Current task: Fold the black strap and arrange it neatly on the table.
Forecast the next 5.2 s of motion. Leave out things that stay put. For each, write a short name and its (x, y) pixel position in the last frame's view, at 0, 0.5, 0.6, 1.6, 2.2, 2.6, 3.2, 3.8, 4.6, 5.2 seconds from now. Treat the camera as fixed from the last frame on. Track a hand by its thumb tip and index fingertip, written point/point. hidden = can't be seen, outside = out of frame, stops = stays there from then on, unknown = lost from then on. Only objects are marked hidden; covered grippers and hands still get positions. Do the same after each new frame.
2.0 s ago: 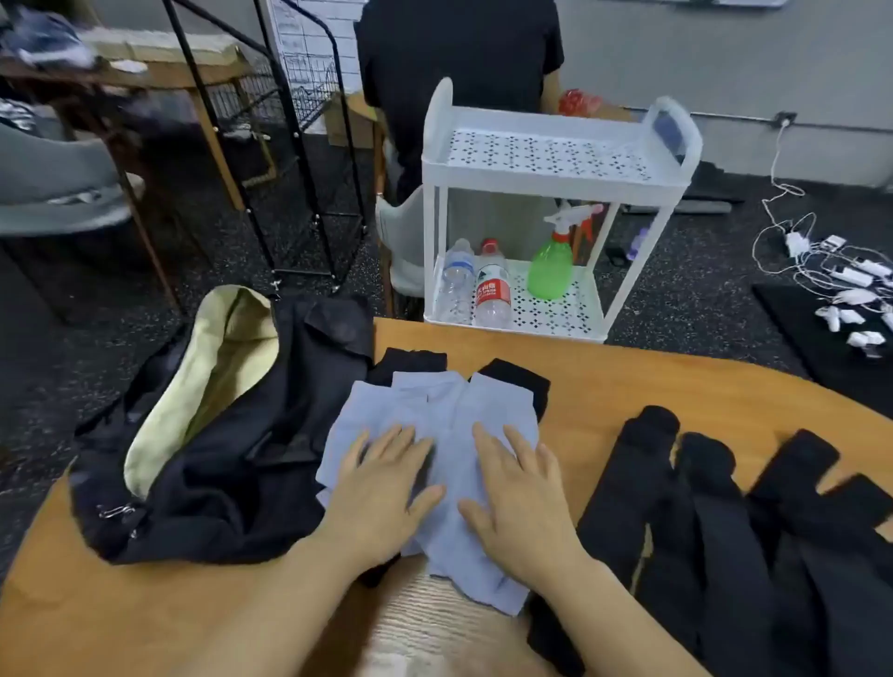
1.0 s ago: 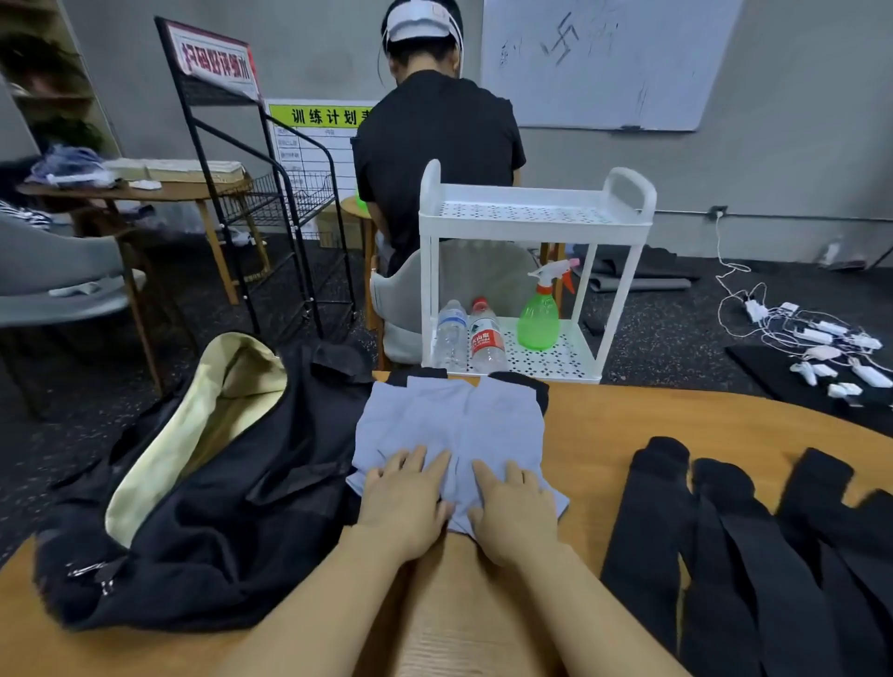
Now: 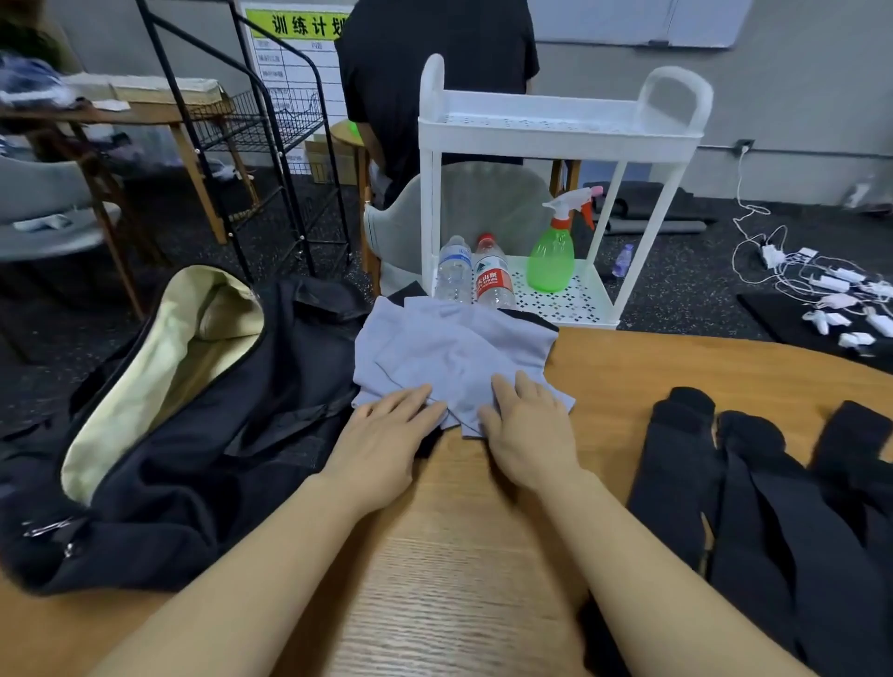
lavender and black cloth pile: (449, 357) (453, 353) (455, 357) (458, 377) stops
black strap: (664, 510) (664, 510) (664, 510) (607, 547) outside outside (523, 669) outside (525, 640) (526, 652)
left hand: (404, 434)/(447, 389) (410, 423)/(446, 381) (406, 427)/(447, 384) (624, 665)/(634, 585) outside outside outside outside outside outside
right hand: (484, 397)/(496, 380) (491, 422)/(488, 388) (505, 423)/(501, 386) (698, 612)/(679, 545) outside/(666, 675) outside (550, 633)/(517, 571) outside outside outside

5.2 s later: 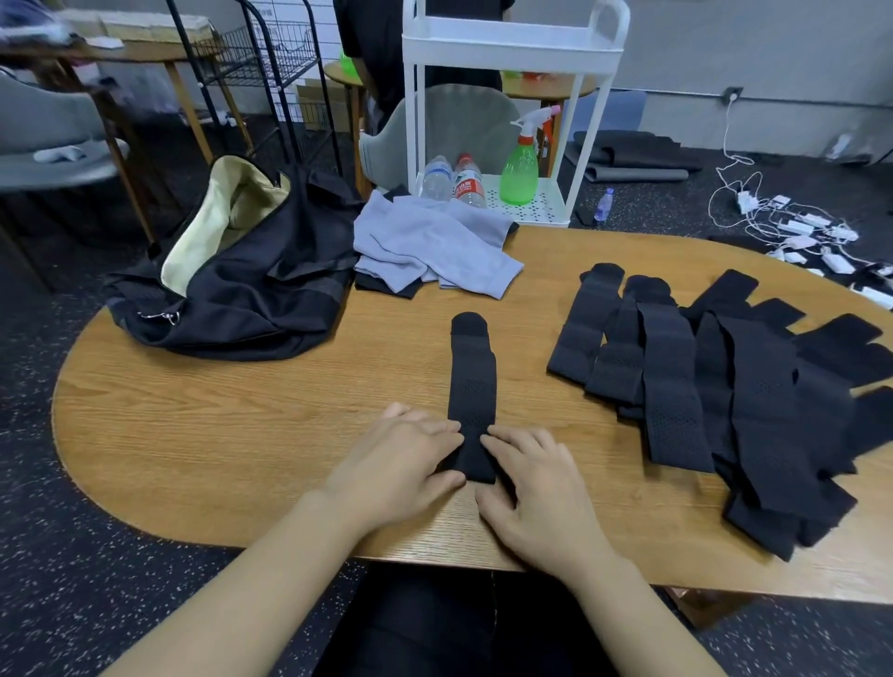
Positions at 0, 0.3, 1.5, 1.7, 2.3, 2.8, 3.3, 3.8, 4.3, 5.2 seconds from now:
black strap: (473, 405) (469, 398) (472, 379) (470, 381) (466, 394) (463, 386) stops
left hand: (475, 469)/(473, 424) (474, 465)/(468, 418) (456, 416)/(466, 392) (468, 427)/(470, 394) (461, 440)/(463, 408) (449, 404)/(455, 407) (449, 410)/(454, 387) (469, 422)/(471, 388) (451, 401)/(456, 400) (454, 374)/(442, 369)
right hand: (479, 480)/(482, 443) (496, 457)/(487, 427) (487, 434)/(483, 406) (489, 435)/(481, 410) (494, 430)/(488, 402) (488, 395)/(487, 390) (486, 405)/(483, 399) (490, 431)/(473, 394) (480, 396)/(476, 386) (478, 393)/(482, 371)

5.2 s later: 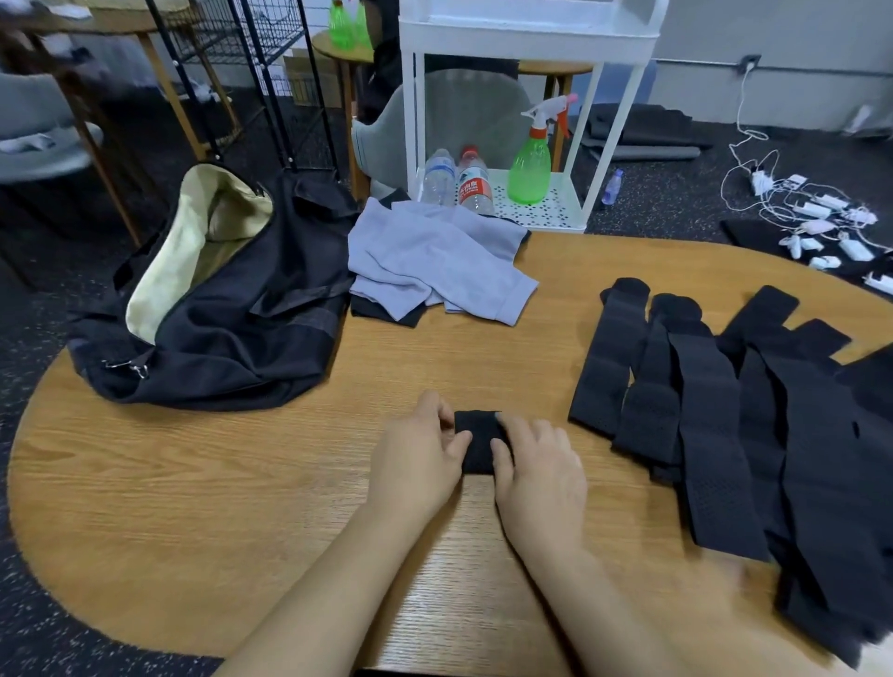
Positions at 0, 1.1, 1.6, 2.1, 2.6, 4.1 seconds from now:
black strap: (479, 441) (388, 447) (254, 452) (228, 448) (218, 452) (218, 452)
black strap: (608, 357) (608, 357) (608, 357) (608, 357) (610, 360) (560, 435)
pile of black straps: (788, 454) (788, 454) (788, 454) (788, 454) (788, 454) (822, 441)
left hand: (466, 426)/(452, 421) (351, 500)/(375, 471) (225, 497)/(235, 482) (210, 478)/(217, 464) (443, 473)/(447, 454) (557, 505)/(574, 439)
right hand: (493, 446)/(498, 420) (414, 517)/(392, 468) (283, 511)/(252, 458) (266, 480)/(227, 424) (582, 433)/(596, 399) (598, 375)/(594, 334)

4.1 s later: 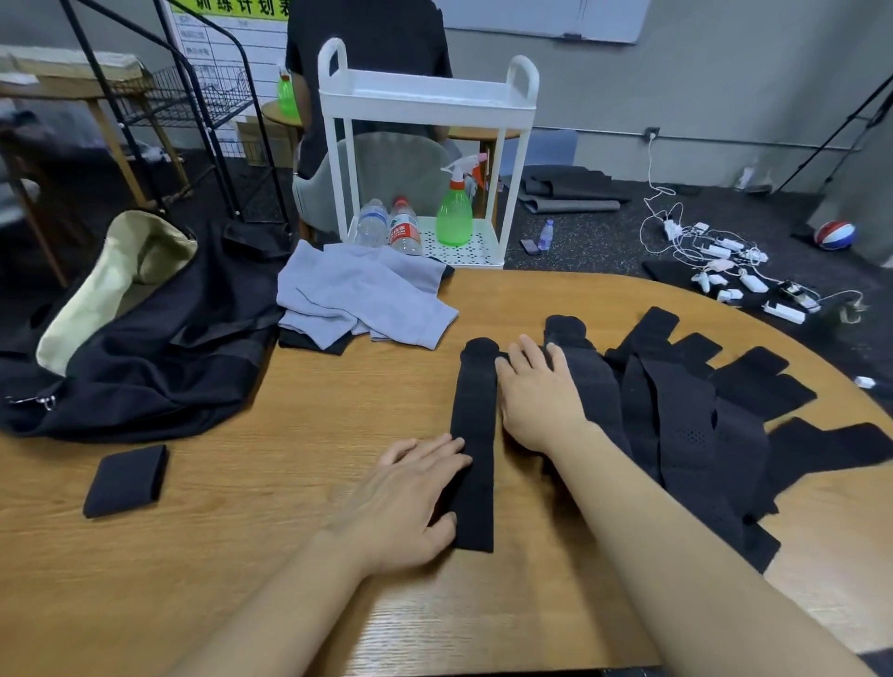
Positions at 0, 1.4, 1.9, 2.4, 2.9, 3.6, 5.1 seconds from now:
black strap: (473, 444) (408, 499) (411, 493) (406, 484) (414, 468) (413, 463) (413, 447)
left hand: (462, 504)/(478, 442) (395, 599)/(409, 524) (398, 588)/(412, 519) (381, 618)/(409, 531) (400, 519)/(405, 478) (413, 541)/(413, 497) (401, 476)/(390, 464)
right hand: (502, 385)/(499, 350) (426, 505)/(412, 485) (429, 434)/(410, 407) (449, 630)/(401, 551) (408, 524)/(427, 470) (416, 534)/(427, 519) (424, 483)/(441, 471)

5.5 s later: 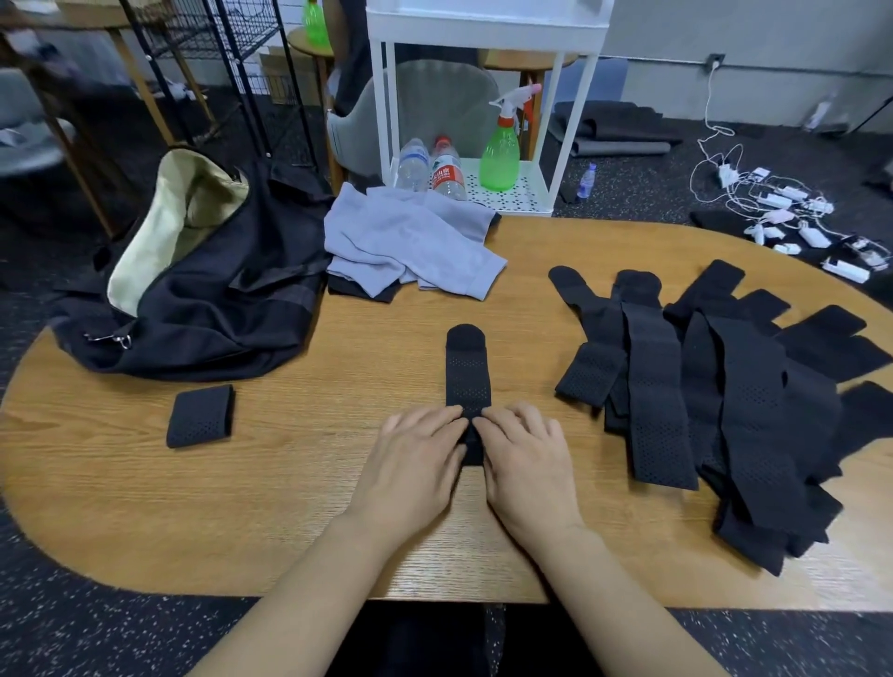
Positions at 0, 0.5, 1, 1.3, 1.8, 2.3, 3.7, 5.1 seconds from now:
black strap: (469, 395) (471, 429) (469, 412) (467, 411) (462, 407) (464, 425) (456, 405) (265, 399)
left hand: (462, 448)/(464, 428) (474, 483)/(472, 438) (450, 427)/(453, 427) (450, 423)/(454, 424) (448, 436)/(463, 403) (463, 457)/(465, 404) (434, 401)/(435, 377) (248, 445)/(254, 417)
right hand: (491, 452)/(480, 431) (491, 486)/(480, 452) (489, 419)/(490, 412) (484, 418)/(492, 419) (483, 430)/(479, 416) (482, 476)/(474, 435) (474, 416)/(480, 383) (287, 449)/(271, 414)

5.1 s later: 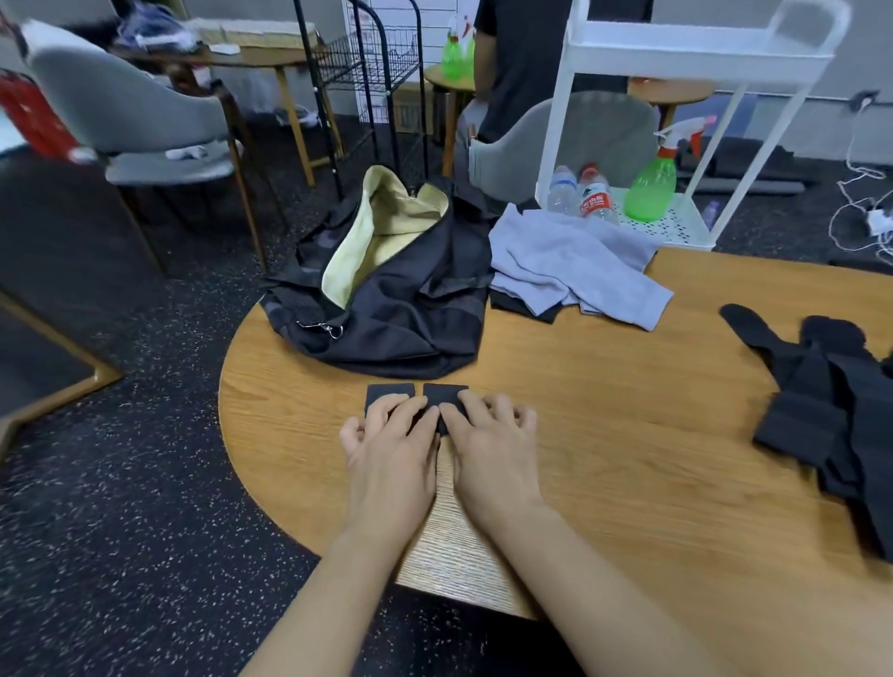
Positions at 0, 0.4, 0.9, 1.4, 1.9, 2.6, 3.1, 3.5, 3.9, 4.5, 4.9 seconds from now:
black strap: (802, 398) (802, 398) (806, 393) (772, 393) (733, 443) (681, 467) (695, 477) (674, 473) (670, 473) (691, 478) (677, 448)
pile of black straps: (865, 426) (865, 426) (865, 426) (865, 426) outside outside outside stops
left hand: (429, 444)/(436, 418) (453, 437)/(455, 411) (644, 452)/(655, 429) (678, 451)/(673, 441) (703, 451)/(686, 434) (700, 497)/(684, 456) (678, 553)/(676, 514) (684, 564)/(674, 518) (685, 561)/(674, 518) (679, 585)/(685, 511) (674, 498)/(670, 457)
right hand: (460, 455)/(449, 418) (491, 442)/(476, 398) (782, 492)/(806, 419) (755, 467)/(760, 445) (781, 447)/(778, 435) (774, 405)/(791, 383) (729, 553)/(696, 505) (674, 449)/(648, 423) (670, 407)/(653, 379) (735, 609)/(683, 515) (688, 504)/(684, 470)

